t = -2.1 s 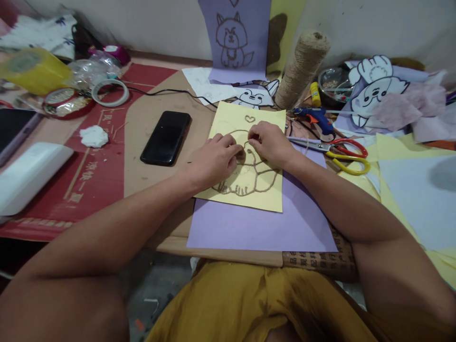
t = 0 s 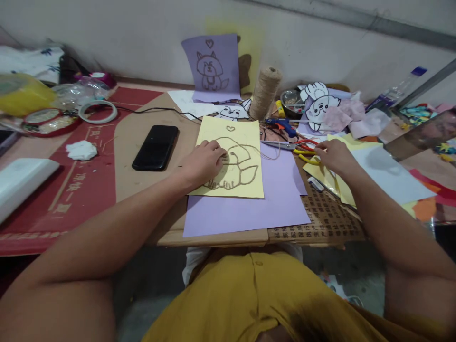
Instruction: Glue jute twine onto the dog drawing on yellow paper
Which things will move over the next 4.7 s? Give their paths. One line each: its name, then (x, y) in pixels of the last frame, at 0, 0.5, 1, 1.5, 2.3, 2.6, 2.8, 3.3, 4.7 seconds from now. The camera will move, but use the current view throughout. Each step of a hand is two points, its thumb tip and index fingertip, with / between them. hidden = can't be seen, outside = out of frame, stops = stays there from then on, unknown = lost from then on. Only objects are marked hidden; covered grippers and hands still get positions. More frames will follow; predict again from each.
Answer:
blue hot glue gun: (282, 124) (282, 124) (283, 124) (294, 110) (271, 109) (263, 117) (255, 121) (249, 131) (244, 136)
strand of jute twine: (242, 146) (244, 146) (242, 146) (242, 146) (241, 146) (237, 139) (237, 137) (234, 134) (233, 134)
left hand: (220, 159)/(225, 156) (220, 159)/(225, 155) (219, 159)/(225, 155) (219, 151)/(222, 151) (223, 151)/(224, 152) (224, 141)/(223, 144) (226, 138)/(227, 135) stops
right hand: (316, 149)/(314, 151) (305, 145)/(304, 144) (283, 132)/(283, 133) (291, 125)/(296, 116) (260, 132)/(264, 115) (265, 137)/(265, 126) (263, 139)/(262, 131) (257, 147)/(255, 140) (254, 150)/(251, 141)

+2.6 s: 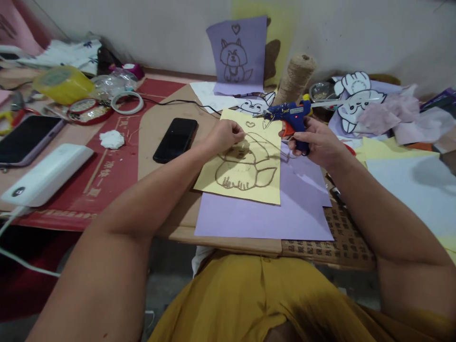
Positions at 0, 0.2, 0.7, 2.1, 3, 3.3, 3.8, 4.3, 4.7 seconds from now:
blue hot glue gun: (294, 116) (279, 120) (268, 128) (262, 133) stops
left hand: (242, 137)/(241, 140) (244, 133)/(246, 131) stops
right hand: (289, 137)/(289, 124) (287, 140)/(286, 129) (277, 147)/(277, 139) (274, 150)/(271, 140) (274, 150)/(271, 141) (274, 150)/(270, 138) stops

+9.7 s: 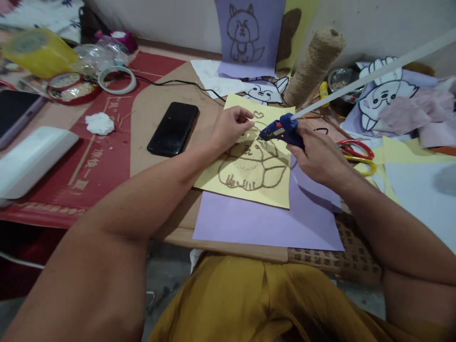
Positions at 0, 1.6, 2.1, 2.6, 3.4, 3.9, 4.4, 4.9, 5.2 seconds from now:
blue hot glue gun: (284, 129) (292, 121) (328, 112) (328, 129) stops
strand of jute twine: (260, 122) (260, 122) (267, 125) (270, 122) (254, 137) (251, 143) stops
left hand: (250, 126)/(251, 121) (250, 126)/(252, 121) (252, 126)/(253, 122) (258, 127)/(260, 122) (234, 141)/(246, 144) (234, 145)/(246, 149) (236, 145)/(249, 148) stops
right hand: (287, 145)/(284, 133) (290, 137)/(292, 133) (327, 121)/(322, 131) (279, 125)/(274, 116) (256, 131)/(255, 134) (254, 135)/(251, 139) stops

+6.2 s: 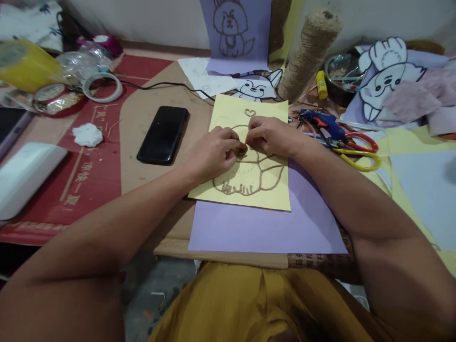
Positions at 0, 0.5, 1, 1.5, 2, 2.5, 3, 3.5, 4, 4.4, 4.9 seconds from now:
strand of jute twine: (247, 144) (246, 144) (246, 145) (246, 144) (249, 141) (247, 142) (246, 145) (248, 143) (254, 139) (258, 136) (261, 135)
left hand: (232, 151)/(245, 152) (231, 151)/(243, 151) (230, 152)/(243, 151) (226, 149)/(239, 143) (229, 153)/(242, 151) (230, 154)/(243, 151) (222, 144)/(231, 140) (227, 148)/(234, 142) (232, 148)/(240, 145) (236, 148)/(245, 150) (234, 142)/(237, 138)
right hand: (254, 142)/(248, 148) (256, 143)/(247, 148) (258, 142)/(245, 148) (258, 142)/(246, 149) (261, 137)/(249, 141) (258, 139)/(245, 127) (260, 146)/(243, 136) (262, 145)/(243, 131) (258, 129)/(252, 124) (257, 116)/(265, 118) (271, 126)/(274, 130)

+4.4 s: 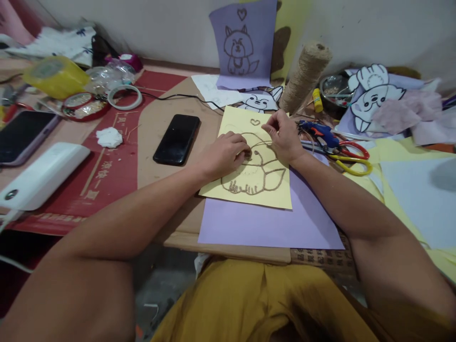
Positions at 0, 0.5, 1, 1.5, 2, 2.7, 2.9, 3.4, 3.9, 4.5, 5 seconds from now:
strand of jute twine: (261, 143) (265, 141) (273, 142) (273, 142) (273, 142) (273, 142) (273, 142) (257, 143) stops
left hand: (242, 152)/(250, 154) (240, 147)/(243, 143) (247, 138)/(243, 143) (309, 209)/(287, 199) (297, 241)/(300, 224) (291, 214)/(289, 206) (267, 164)/(266, 164) (252, 158)/(253, 153) (253, 159)/(253, 151) (251, 155)/(252, 153) (240, 149)/(245, 147)
right hand: (261, 125)/(269, 126) (274, 133)/(277, 137) (316, 133)/(314, 148) (359, 136)/(338, 153) (295, 153)/(296, 158) (290, 161)/(290, 168) (287, 158)/(284, 159) (260, 139)/(254, 139) (261, 142)/(257, 145) (260, 143)/(256, 149) (264, 144)/(256, 149)

